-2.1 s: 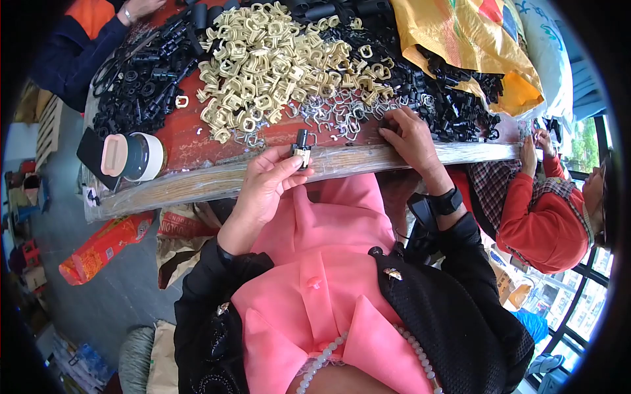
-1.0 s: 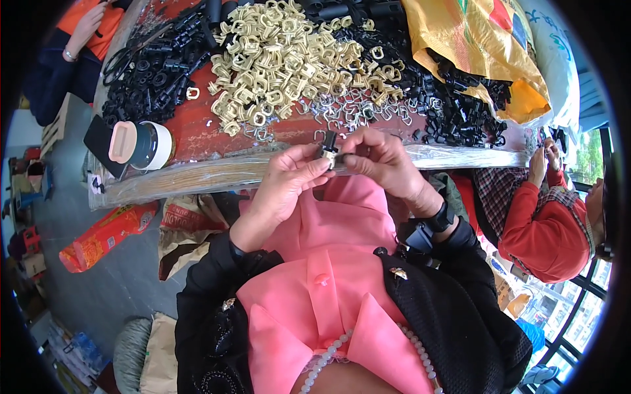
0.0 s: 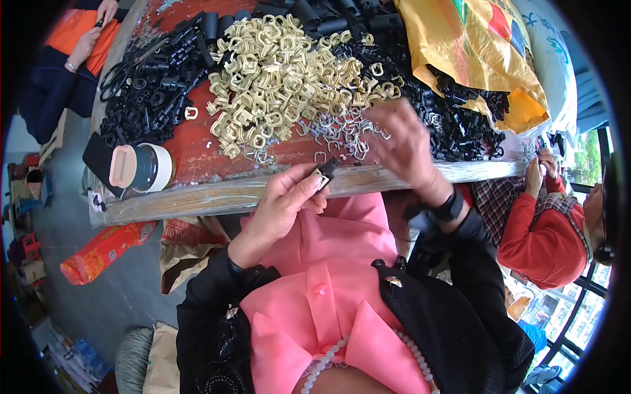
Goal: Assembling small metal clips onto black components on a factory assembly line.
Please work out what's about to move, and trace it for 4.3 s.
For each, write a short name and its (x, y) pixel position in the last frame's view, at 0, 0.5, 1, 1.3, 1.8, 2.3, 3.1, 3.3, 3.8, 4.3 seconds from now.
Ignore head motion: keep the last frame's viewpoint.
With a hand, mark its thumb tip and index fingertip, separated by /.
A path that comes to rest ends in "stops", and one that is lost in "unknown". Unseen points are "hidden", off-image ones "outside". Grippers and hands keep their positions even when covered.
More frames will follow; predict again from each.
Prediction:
black plastic core with gold clip: (324, 173) (318, 165) (315, 162) (318, 170) (316, 177) (323, 195) (313, 193) (312, 191) (321, 182) (324, 178)
black tube handle with strap: hidden (383, 26) (460, 53) (446, 104) (360, 175) (353, 197) (339, 198) (342, 196) (347, 195) (351, 194)
left hand: (313, 178)/(326, 173) (308, 169)/(315, 159) (305, 166)/(313, 153) (308, 176)/(314, 162) (313, 183)/(315, 168) (327, 198)/(324, 188) (322, 192)/(323, 187) (320, 190)/(322, 178) (332, 198)/(328, 163) (335, 197)/(326, 160)
right hand: (367, 134)/(367, 114) (391, 38)/(397, 21) (474, 68)/(464, 59) (463, 103)/(441, 88) (364, 153)/(339, 158) (350, 175)/(333, 186) (344, 161)/(326, 171) (352, 168)/(321, 155) (374, 203)/(318, 162) (380, 202)/(323, 155)

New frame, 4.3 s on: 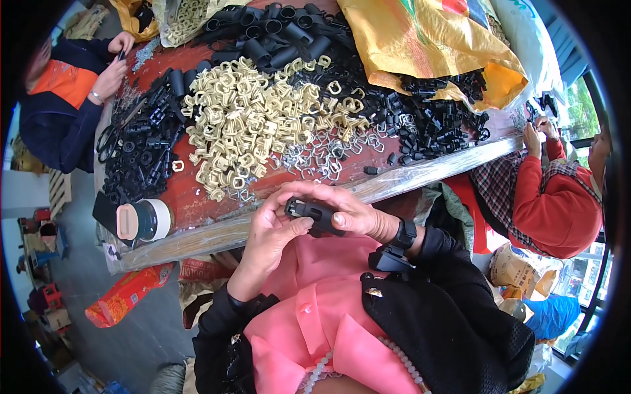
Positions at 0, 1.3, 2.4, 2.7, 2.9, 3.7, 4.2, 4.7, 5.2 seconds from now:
black plastic core with gold clip: (294, 207) (279, 189) (290, 197) (295, 200) (299, 199) (292, 211) (295, 216) (290, 224) hidden
black tube handle with strap: (319, 217) (366, 147) (366, 147) (366, 147) (366, 147) (322, 208) (319, 214) (315, 224) (328, 242)
left hand: (309, 222)/(297, 188) (273, 194)/(271, 184) (287, 207)/(283, 190) (292, 211)/(291, 194) (287, 205)/(291, 190) (284, 208)/(285, 193) (290, 216)/(295, 206) (291, 221)/(296, 212) (304, 230)/(306, 203)
right hand: (340, 220)/(289, 185) (306, 196)/(299, 170) (299, 206)/(308, 214) (301, 210)/(311, 218) (304, 208)/(321, 212) (331, 217)/(324, 192) (329, 232)/(321, 198) (319, 241)/(311, 211) (340, 282)/(293, 227)

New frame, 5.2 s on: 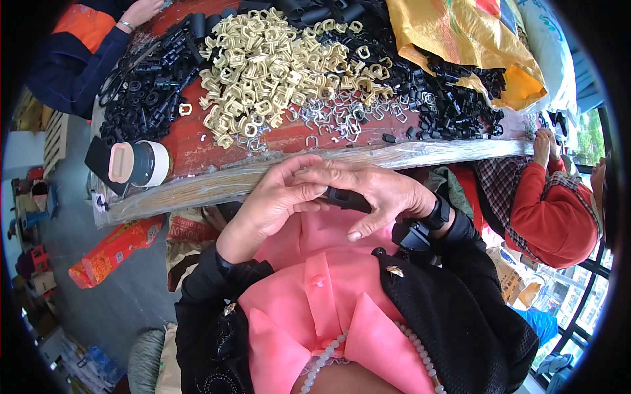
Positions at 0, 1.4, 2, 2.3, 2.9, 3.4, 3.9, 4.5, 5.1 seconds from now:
black plastic core: hidden (193, 102) (193, 101) (194, 112) (255, 139) (302, 153) (315, 138) (329, 160) (301, 151)
left hand: (318, 185)/(321, 159) (191, 115)/(182, 103) (197, 106)/(185, 94) (201, 112)/(189, 96) (275, 139)/(272, 127) (318, 152)/(315, 147) (321, 144)/(325, 135) (319, 162)/(332, 155) (290, 159)/(302, 151)
right hand: (352, 246)/(308, 180) (401, 149)/(398, 141) (400, 116)/(401, 112) (397, 113)/(400, 112) (376, 122)/(379, 120) (332, 154)/(334, 152) (348, 149)/(343, 153) (338, 172)/(336, 166) (328, 159)/(324, 150)

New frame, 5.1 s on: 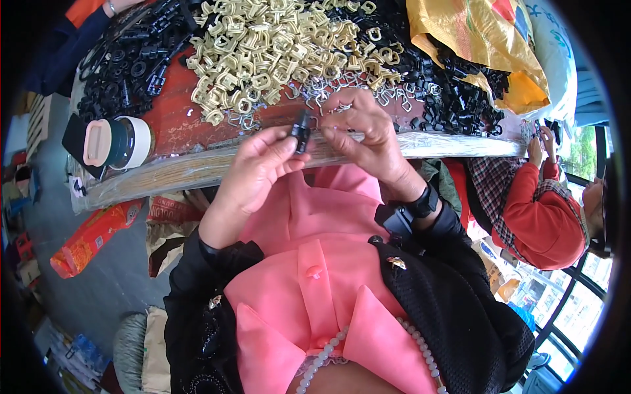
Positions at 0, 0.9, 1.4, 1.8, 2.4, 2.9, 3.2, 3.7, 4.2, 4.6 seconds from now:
black plastic core: (301, 132) (282, 124) (285, 123) (291, 125) (288, 118) (301, 120) (303, 122) (302, 119) (314, 128) (318, 133)
left hand: (288, 141)/(301, 132) (271, 134)/(279, 127) (275, 134)/(283, 126) (281, 134)/(289, 124) (276, 128)/(287, 119) (286, 130)/(301, 118) (289, 133)/(305, 120) (287, 130)/(302, 119) (300, 141)/(310, 128) (303, 145)/(314, 132)
right hand: (329, 143)/(327, 133) (332, 127)/(320, 114) (328, 128)/(324, 120) (326, 126)/(325, 115) (348, 95)/(346, 88) (336, 114)/(331, 111) (326, 126)/(322, 125) (331, 137)/(335, 129) (323, 142)/(330, 139) (327, 149)/(332, 139)

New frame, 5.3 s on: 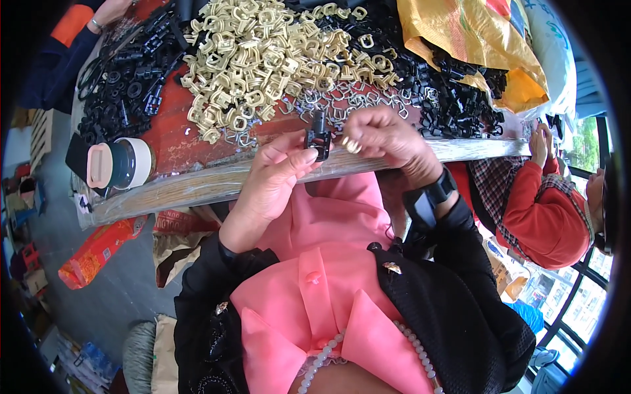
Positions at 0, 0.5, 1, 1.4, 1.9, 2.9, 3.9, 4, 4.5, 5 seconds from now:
black plastic core: (318, 137) (318, 139) (322, 142) (323, 148) (320, 148) (316, 146) (318, 142) (316, 144) (316, 157) (323, 162)
gold square clip: (350, 145) (333, 143) (325, 155) (324, 157) (320, 154) (316, 154) (318, 149) (314, 148) (316, 158) (317, 168)
left hand: (308, 153)/(315, 134) (304, 154)/(311, 135) (310, 159)/(316, 140) (310, 159)/(319, 150) (307, 154)/(317, 150) (306, 153)/(317, 148) (306, 152)/(316, 140) (306, 152)/(317, 141) (309, 161)/(325, 154) (315, 168)/(325, 153)
right hand: (353, 126)/(355, 134) (334, 134)/(337, 132) (337, 148)/(336, 149) (334, 152)/(336, 151) (335, 148)/(336, 149) (389, 136)/(393, 130) (330, 149)/(327, 137) (327, 156)/(327, 142) (335, 154)/(333, 137) (339, 4)/outside

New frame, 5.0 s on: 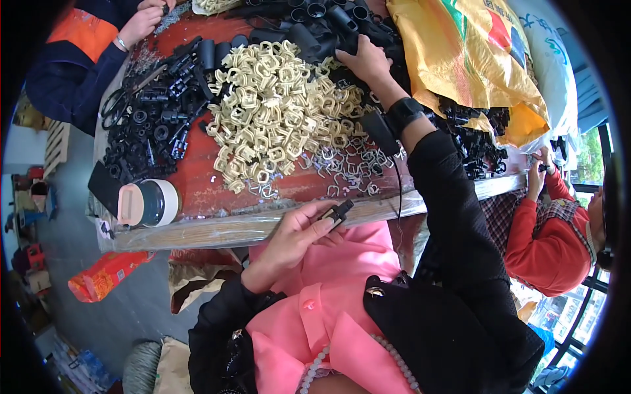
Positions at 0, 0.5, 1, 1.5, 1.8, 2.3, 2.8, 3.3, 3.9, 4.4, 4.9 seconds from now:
black plastic core: (335, 214) (332, 211) (334, 206) (327, 218) (325, 221) (324, 217) (320, 218) hidden hidden hidden hidden
black tube handle with strap: (348, 42) (373, 50) (369, 195) (364, 208) (356, 216) (352, 216) (350, 230) (353, 242) (343, 274) hidden hidden
black plastic core: hidden hidden (203, 131) (203, 131) (203, 131) (203, 131) (203, 131) (203, 131) (203, 131) (195, 135) (197, 148)
left hand: (329, 220)/(338, 205) (324, 217)/(328, 197) (326, 210)/(331, 195) (332, 225)/(332, 206) (331, 229)/(332, 209) (333, 224)/(333, 203) (327, 217)/(326, 195) (310, 202)/(320, 183) (318, 201)/(346, 186) (204, 139)/(188, 126) (200, 146)/(191, 131)
right hand: (348, 51)/(360, 39) (364, 57)/(374, 42) (390, 195)/(377, 171) (377, 198)/(368, 196) (374, 199)/(362, 204) (371, 197)/(358, 208) (349, 250)/(336, 200) (359, 265)/(332, 218) (347, 289)/(327, 259) (444, 249)/(449, 237) (374, 200)/(370, 186)

